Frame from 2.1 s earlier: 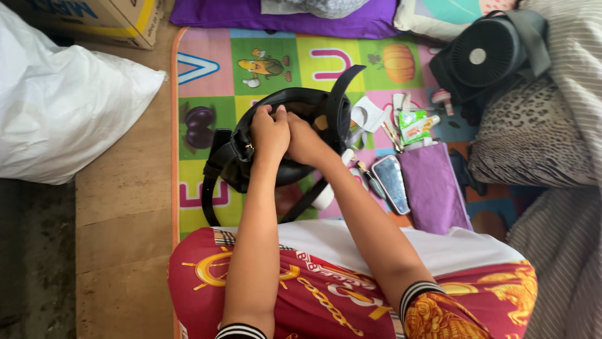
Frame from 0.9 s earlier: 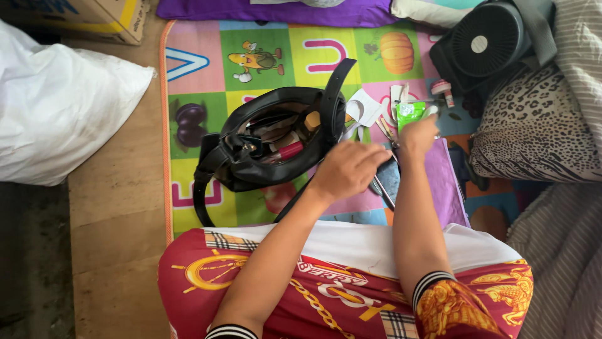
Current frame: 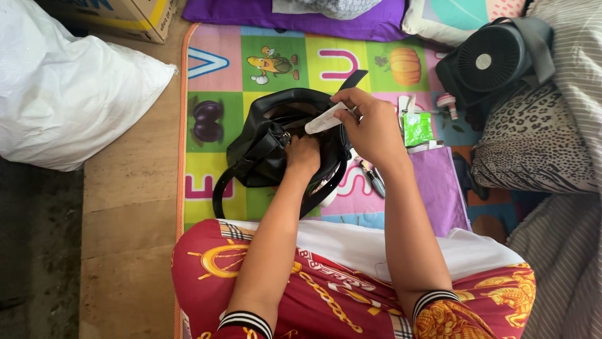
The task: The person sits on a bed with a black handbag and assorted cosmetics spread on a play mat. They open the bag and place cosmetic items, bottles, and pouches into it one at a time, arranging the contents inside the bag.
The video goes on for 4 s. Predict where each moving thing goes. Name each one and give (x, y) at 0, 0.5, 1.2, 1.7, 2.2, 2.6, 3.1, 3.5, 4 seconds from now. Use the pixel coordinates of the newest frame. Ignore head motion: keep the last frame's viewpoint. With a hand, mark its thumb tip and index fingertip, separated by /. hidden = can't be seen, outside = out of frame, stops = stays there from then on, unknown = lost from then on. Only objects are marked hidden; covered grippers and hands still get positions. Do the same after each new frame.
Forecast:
black handbag: (285, 139) (280, 130) (287, 126) (286, 126) (286, 132) (289, 133) stops
white cosmetic tube: (325, 119) (311, 124) (295, 130) hidden hidden hidden hidden hidden hidden
small pink and white tube: (451, 106) (451, 106) (451, 106) (451, 106) (451, 106) (451, 106) (451, 106) (441, 93) (428, 97)
thin clear makeup wand: hidden hidden (417, 91) (417, 91) hidden hidden hidden hidden (393, 111)
left hand: (311, 150)/(312, 147) (287, 145)/(271, 138) (302, 174)/(270, 169) (290, 176)/(271, 171) (298, 182)/(271, 163) (307, 177)/(271, 143) (306, 174)/(275, 139) stops
right hand: (336, 112)/(336, 97) (326, 120)/(314, 113) (298, 129)/(295, 124) (267, 130)/(271, 125) (260, 135)/(255, 128) (359, 137)/(352, 141) (412, 114)/(423, 99) (429, 97)/(449, 88) (417, 101)/(433, 95)

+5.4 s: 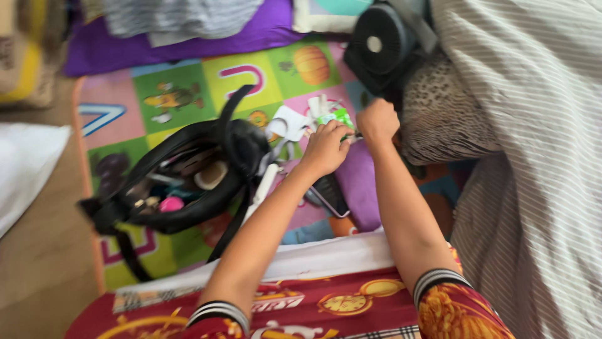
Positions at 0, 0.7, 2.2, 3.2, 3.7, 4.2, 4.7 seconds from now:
round beige compact: (211, 175) (211, 175) hidden (194, 178) (194, 174) (194, 171) (194, 177)
left hand: (348, 142)/(351, 133) (232, 212)/(209, 209) (224, 223)/(194, 199) (217, 232)/(200, 197) (220, 237)/(210, 196) (232, 229)/(218, 195) (201, 211)/(189, 205)
right hand: (369, 112)/(372, 112) (187, 158)/(186, 153) (167, 158)/(166, 154) (172, 177)/(169, 165) (198, 182)/(193, 173) (184, 175)/(178, 145) (183, 177)/(186, 161)

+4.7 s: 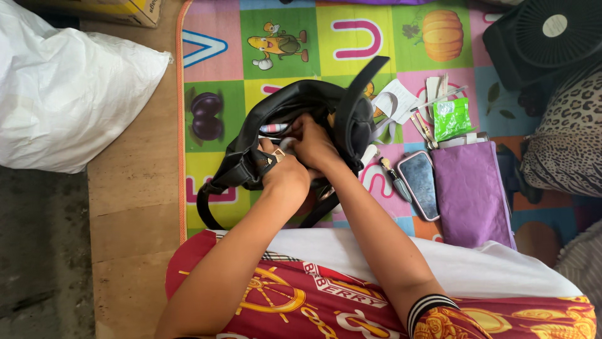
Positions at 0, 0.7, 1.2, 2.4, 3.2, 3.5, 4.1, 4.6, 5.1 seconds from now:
black handbag: (296, 134) (298, 139) (307, 142) (294, 140) (305, 134) (303, 134) (322, 150) (313, 153) (317, 159)
thin clear makeup wand: (442, 97) (442, 97) (442, 97) (317, 142) hidden hidden hidden hidden hidden
round beige compact: (288, 144) (301, 143) (310, 143) stops
left hand: (300, 181)/(288, 172) (295, 184)/(288, 172) (323, 170)/(292, 153) (300, 156)/(272, 140) (327, 202)/(311, 160) (325, 197)/(309, 157) (344, 216)/(343, 165) (346, 202)/(344, 168) (348, 193)/(348, 165)
right hand: (291, 143)/(297, 128) (282, 149)/(290, 133) (413, 136)/(411, 133) (320, 128)/(321, 100) (326, 157)/(325, 148) (342, 140)/(338, 142) (376, 136)/(379, 135) (362, 138)/(355, 138) (389, 182)/(403, 178)

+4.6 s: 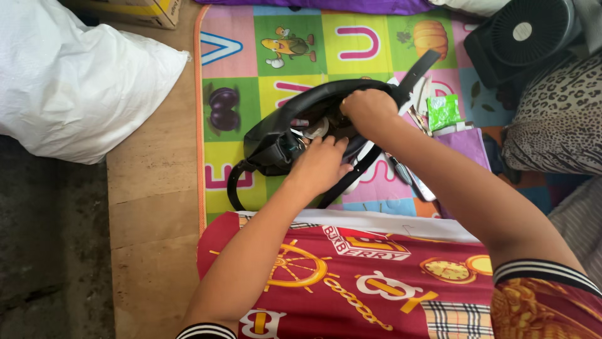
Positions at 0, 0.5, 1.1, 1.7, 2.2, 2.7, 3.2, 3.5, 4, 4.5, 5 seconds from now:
black handbag: (315, 127) (322, 129) (310, 124) (297, 120) (301, 125) (308, 125) (307, 126) (305, 126) (303, 125) (302, 124) (298, 122)
dark makeup brush: (398, 169) (398, 169) (396, 135) hidden hidden hidden hidden (375, 136) (371, 133) (356, 135) (330, 138)
left hand: (350, 169)/(346, 138) (352, 160)/(351, 134) (351, 159)/(341, 144) (341, 151)/(343, 142) (338, 149)/(344, 136) (341, 147)/(343, 128) (344, 150)/(346, 130) (337, 167)/(328, 146) (324, 174)/(327, 160) (337, 181)/(329, 162) (339, 197)/(331, 156)
right hand: (360, 112)/(353, 113) (390, 145)/(403, 140) (393, 136)/(398, 136) (347, 105)/(352, 95) (351, 120)/(359, 116) (419, 84)/(420, 82) (375, 140)/(377, 138) (378, 141)/(378, 133) (375, 143)/(380, 129) (414, 117)/(415, 101) (343, 136)/(338, 124)

